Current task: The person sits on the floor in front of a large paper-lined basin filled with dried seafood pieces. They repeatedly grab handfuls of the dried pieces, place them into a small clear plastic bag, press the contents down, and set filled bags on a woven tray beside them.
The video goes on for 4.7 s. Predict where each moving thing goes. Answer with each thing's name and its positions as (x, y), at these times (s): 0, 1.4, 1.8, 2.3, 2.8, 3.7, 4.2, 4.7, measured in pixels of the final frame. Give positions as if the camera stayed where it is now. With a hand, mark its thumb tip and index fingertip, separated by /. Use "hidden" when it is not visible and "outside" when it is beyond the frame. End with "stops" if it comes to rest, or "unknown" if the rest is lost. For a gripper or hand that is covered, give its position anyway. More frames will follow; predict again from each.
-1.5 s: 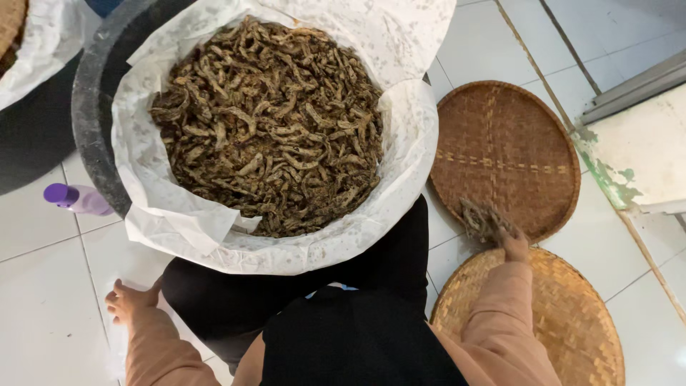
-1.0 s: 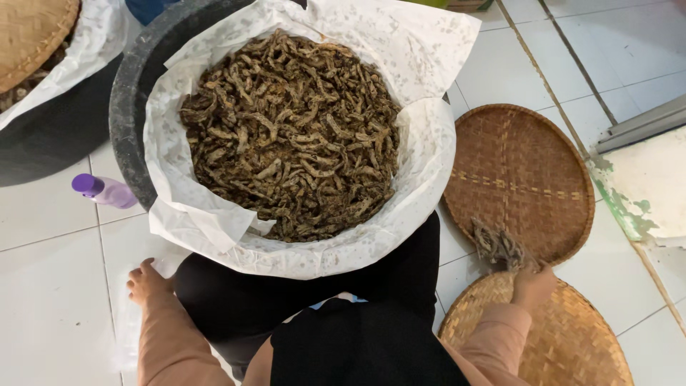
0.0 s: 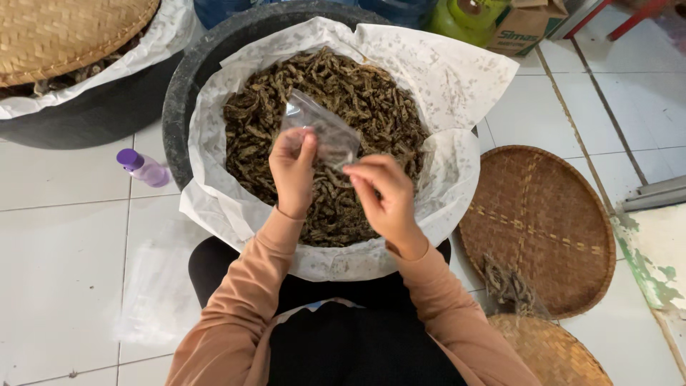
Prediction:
small clear plastic bag: (319, 131) (339, 98) (259, 109) (265, 108) (266, 109) (300, 116) (299, 112) (297, 104)
handful of dried seafood pieces: hidden hidden hidden hidden hidden (343, 82) (343, 78) (320, 66)
left hand: (314, 139)/(311, 135) (348, 132)/(346, 96) (218, 98)/(230, 97) (222, 115)/(241, 106) (228, 115)/(246, 107) (258, 119)/(282, 111) (255, 116)/(280, 109) (260, 120)/(280, 107)
right hand: (354, 172)/(347, 163) (334, 128)/(333, 80) (330, 117)/(319, 103) (301, 85)/(297, 44) (312, 80)/(309, 55) (363, 92)/(342, 71) (364, 91)/(348, 80) (338, 78)/(325, 56)

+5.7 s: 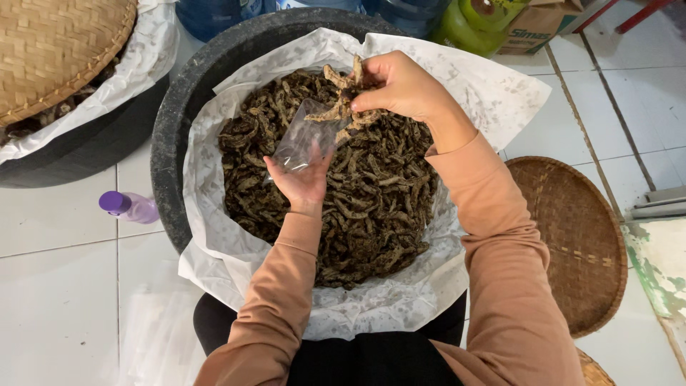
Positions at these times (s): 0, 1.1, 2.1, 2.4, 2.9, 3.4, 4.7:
small clear plastic bag: (308, 137) (272, 134) (313, 139) (309, 137) (305, 141) (322, 134) (292, 132)
handful of dried seafood pieces: hidden hidden (378, 89) (351, 110) (389, 93) (357, 121) hidden
left hand: (263, 158)/(288, 135) (225, 162)/(253, 127) (261, 163)/(287, 138) (263, 165)/(290, 139) (258, 161)/(283, 141) (251, 157)/(286, 133) (254, 145)/(269, 134)
right hand: (356, 105)/(350, 91) (328, 143)/(341, 109) (382, 98)/(391, 73) (342, 140)/(354, 123) (404, 99)/(413, 89) (366, 141)/(361, 135) (350, 162)/(352, 146)

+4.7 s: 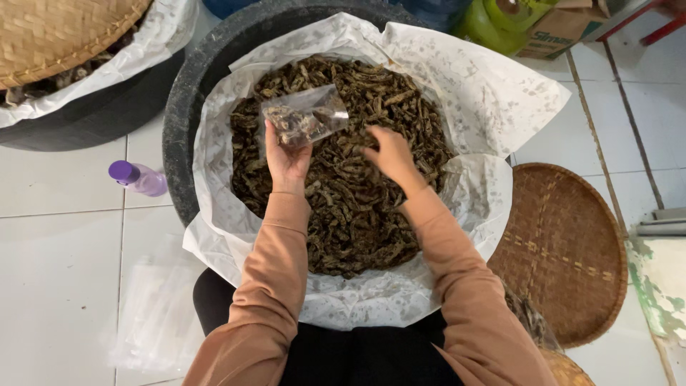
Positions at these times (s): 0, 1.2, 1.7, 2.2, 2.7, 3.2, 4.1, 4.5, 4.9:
small clear plastic bag: (304, 116) (299, 114) (306, 117) (315, 119) (321, 122) (320, 123) (343, 129) (439, 169) outside
handful of dried seafood pieces: hidden hidden (398, 106) (372, 121) (354, 121) hidden hidden hidden hidden
left hand: (266, 125)/(282, 116) (258, 128)/(280, 115) (267, 127)/(292, 115) (272, 126)/(300, 116) (286, 119)/(310, 112) (286, 121)/(309, 112) (312, 120)/(331, 115) (391, 140)/(410, 141) (548, 231)/(528, 228)
right hand: (360, 151)/(363, 135) (343, 169)/(335, 139) (398, 115)/(412, 103) (369, 137)/(376, 131) (372, 127)/(375, 122) (366, 138)/(355, 126) (371, 131)/(372, 131) (436, 185)/(434, 156) (559, 278)/(593, 247)

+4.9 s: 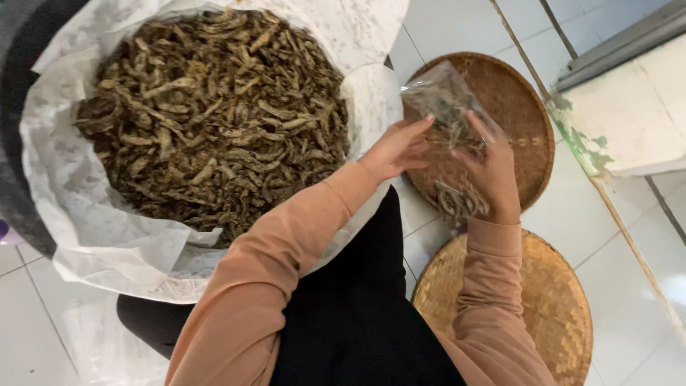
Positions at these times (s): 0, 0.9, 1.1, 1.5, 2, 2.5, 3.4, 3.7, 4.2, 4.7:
small clear plastic bag: (450, 107) (438, 189) (422, 190) stops
small clear plastic bag: hidden hidden hidden hidden outside (190, 131) (158, 127) (145, 149) (166, 114) (159, 123)
left hand: (429, 114)/(422, 120) (150, 312)/(96, 302) (134, 293)/(105, 278) (147, 273)/(150, 270) outside (194, 135)/(190, 137) (180, 144)/(121, 101) (87, 122)/(48, 95) (148, 128)/(136, 99) (80, 147)/(129, 123)
right hand: (454, 156)/(471, 114) (445, 191)/(460, 185) (424, 168)/(441, 156) (397, 158)/(411, 142) (324, 143)/(324, 122) (228, 188)/(205, 165) (190, 175)/(146, 146) (200, 184)/(150, 163) (172, 148)/(140, 106) (236, 174)/(229, 132)

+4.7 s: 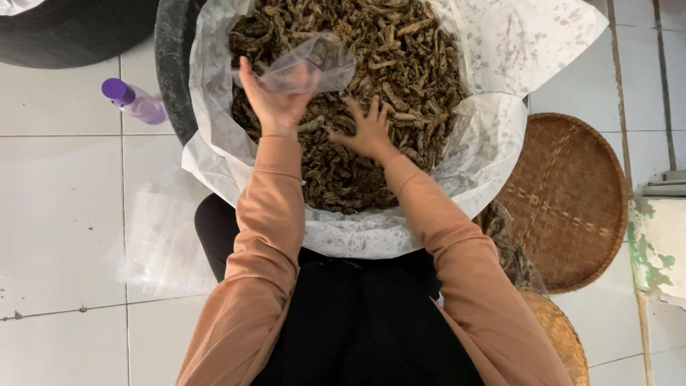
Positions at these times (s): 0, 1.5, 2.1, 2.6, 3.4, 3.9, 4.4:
small clear plastic bag: (305, 66) (325, 77) (328, 71) (316, 72) (299, 78) (302, 89) (296, 33)
handful of dried seafood pieces: hidden (360, 57) (349, 55) (327, 69) (316, 83) hidden hidden
left hand: (242, 59)/(276, 54) (290, 79)/(317, 78) (286, 76)/(313, 65) (284, 74)/(314, 61) (248, 72)/(281, 67) (242, 67)/(278, 37) (292, 63)/(282, 52)
right hand: (335, 140)/(348, 99) (381, 68)/(366, 33) (356, 45)/(353, 28) (327, 52)/(324, 41) (326, 79)/(332, 61) (345, 98)/(345, 94) (337, 82)/(333, 74)

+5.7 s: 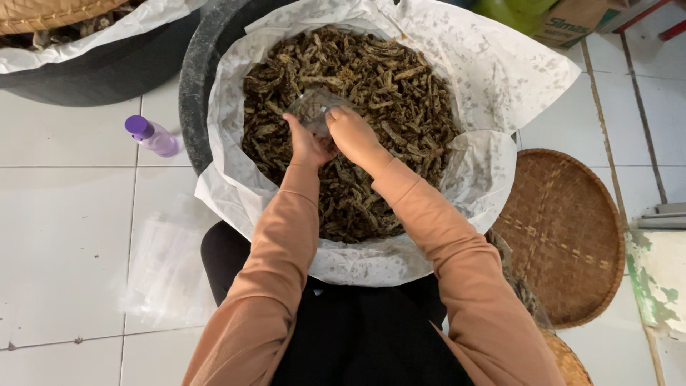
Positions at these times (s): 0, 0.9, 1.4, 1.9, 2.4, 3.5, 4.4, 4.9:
small clear plastic bag: (318, 112) (323, 111) (291, 88) (306, 85) (327, 93) (320, 83) (325, 87) (321, 107)
handful of dried seafood pieces: hidden hidden hidden hidden hidden hidden (404, 97) (348, 69)
left hand: (283, 117)/(322, 121) (287, 104)/(301, 90) (247, 114)/(249, 94) (259, 109)/(260, 91) (282, 120)/(295, 102) (281, 118)/(292, 94) (280, 107)/(292, 99) (291, 117)/(303, 106)
right hand: (341, 128)/(329, 117) (329, 145)/(308, 115) (332, 233)/(300, 195) (320, 220)/(309, 205) (402, 98)/(418, 87) (365, 89)/(367, 73) (390, 101)/(397, 92) (331, 81)/(342, 62)

